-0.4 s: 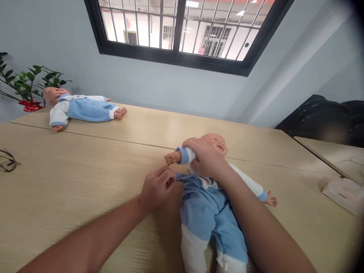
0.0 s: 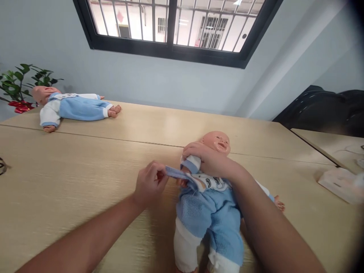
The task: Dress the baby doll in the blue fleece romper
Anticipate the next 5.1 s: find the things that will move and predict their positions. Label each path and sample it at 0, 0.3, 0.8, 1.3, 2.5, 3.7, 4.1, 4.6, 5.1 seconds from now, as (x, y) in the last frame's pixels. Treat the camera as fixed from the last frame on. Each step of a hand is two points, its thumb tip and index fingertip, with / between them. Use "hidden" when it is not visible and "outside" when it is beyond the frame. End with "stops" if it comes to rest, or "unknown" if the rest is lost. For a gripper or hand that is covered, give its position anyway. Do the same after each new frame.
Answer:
baby doll in white onesie: (210, 176) (207, 178) (202, 186) (200, 187) (197, 185) (201, 186) (203, 188) (204, 190) (214, 192)
blue fleece romper: (209, 206) (206, 212) (202, 222) (200, 217) (197, 208) (199, 205) (201, 209) (199, 211) (196, 203)
left hand: (165, 172)/(164, 175) (162, 167)/(161, 169) (161, 168)/(159, 172) (169, 183)/(159, 192) (150, 178)/(145, 182) (155, 213)/(155, 212) outside outside outside
right hand: (198, 162)/(182, 162) (184, 172)/(169, 174) (166, 172)/(176, 181) (172, 162)/(174, 168) (185, 150)/(193, 152) (178, 241)/(178, 247) (174, 254)/(177, 261) outside (230, 182)/(230, 184)

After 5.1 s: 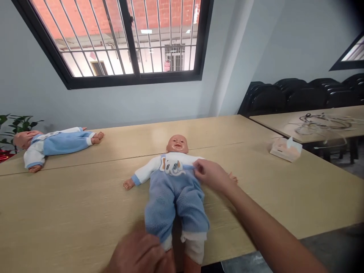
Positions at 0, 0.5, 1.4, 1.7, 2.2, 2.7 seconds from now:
blue fleece romper: (175, 194) (182, 190) (176, 188) (176, 185) (174, 187) (177, 193)
left hand: (163, 240)/(166, 246) (180, 160)/(183, 159) (182, 164)/(185, 165) (181, 160)/(182, 160) (183, 167)/(188, 161) (191, 176)/(191, 167)
right hand: (197, 170)/(197, 171) (200, 172)/(194, 165) (227, 165)/(226, 159) (189, 158)/(182, 154) (193, 158)/(189, 162) (201, 159)/(203, 165)

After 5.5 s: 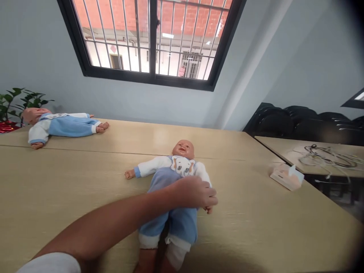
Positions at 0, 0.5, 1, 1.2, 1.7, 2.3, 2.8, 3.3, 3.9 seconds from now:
blue fleece romper: (171, 197) (171, 197) (171, 197) (177, 199) (176, 205) (175, 212) (174, 201) (171, 213) (171, 213)
left hand: (208, 199)/(205, 199) (207, 190)/(207, 192) (190, 242)/(188, 240) outside outside outside outside/(163, 262) (137, 270)/(144, 261) (135, 258)/(138, 243)

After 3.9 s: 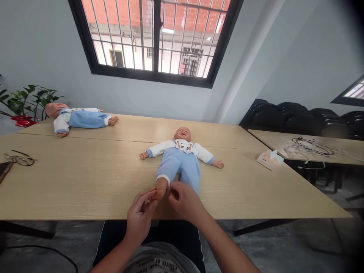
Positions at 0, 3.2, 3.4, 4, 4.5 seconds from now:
left hand: (155, 199)/(156, 193) (171, 152)/(166, 147) (172, 153)/(169, 146) (177, 159)/(180, 156) (169, 150)/(172, 149)
right hand: (174, 190)/(174, 195) (189, 155)/(194, 146) (187, 156)/(190, 146) (189, 156)/(184, 151) (177, 171)/(171, 162)

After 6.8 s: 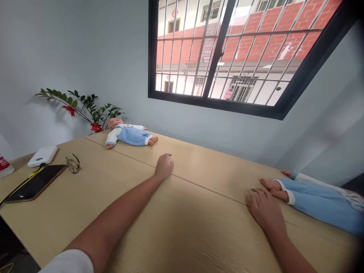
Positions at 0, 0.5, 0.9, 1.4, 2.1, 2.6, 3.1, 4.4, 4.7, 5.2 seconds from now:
baby doll in white onesie: (126, 133) (127, 133) (127, 133) (145, 140) (194, 179) (219, 221) (211, 214) (222, 215) (220, 214) (216, 209)
blue fleece romper: (134, 136) (133, 135) (134, 136) (151, 145) (198, 197) (230, 261) (222, 255) (229, 265) (226, 256) (217, 247)
left hand: (172, 163)/(173, 157) (152, 139)/(149, 137) (154, 142)/(151, 144) (167, 161)/(166, 163) (187, 259)/(189, 255) outside (196, 191)/(194, 191) (200, 216)/(189, 218) (191, 249)/(181, 231) (196, 223)/(194, 223)
right hand: (251, 196)/(249, 190) (244, 194)/(243, 191) (243, 195)/(242, 194) (246, 196)/(243, 197) (259, 211)/(250, 217) (236, 213)/(239, 231) (214, 203)/(213, 206) (209, 184)/(206, 187) (206, 182)/(204, 185) (205, 185)/(203, 185)

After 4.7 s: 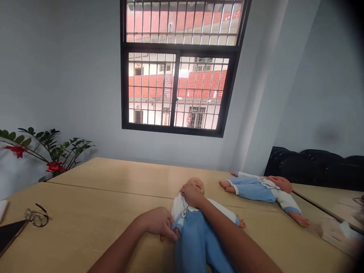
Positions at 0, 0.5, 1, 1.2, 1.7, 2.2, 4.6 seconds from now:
left hand: (177, 243)/(168, 236) (178, 226)/(178, 228) (185, 227)/(183, 229) (179, 212)/(178, 216) (201, 198)/(199, 203) (201, 201)/(195, 205) (200, 205)/(196, 199)
right hand: (181, 193)/(180, 197) (181, 197)/(180, 197) (192, 186)/(189, 187) (210, 199)/(203, 200) (209, 206)/(203, 207) (225, 216)/(226, 220) unknown

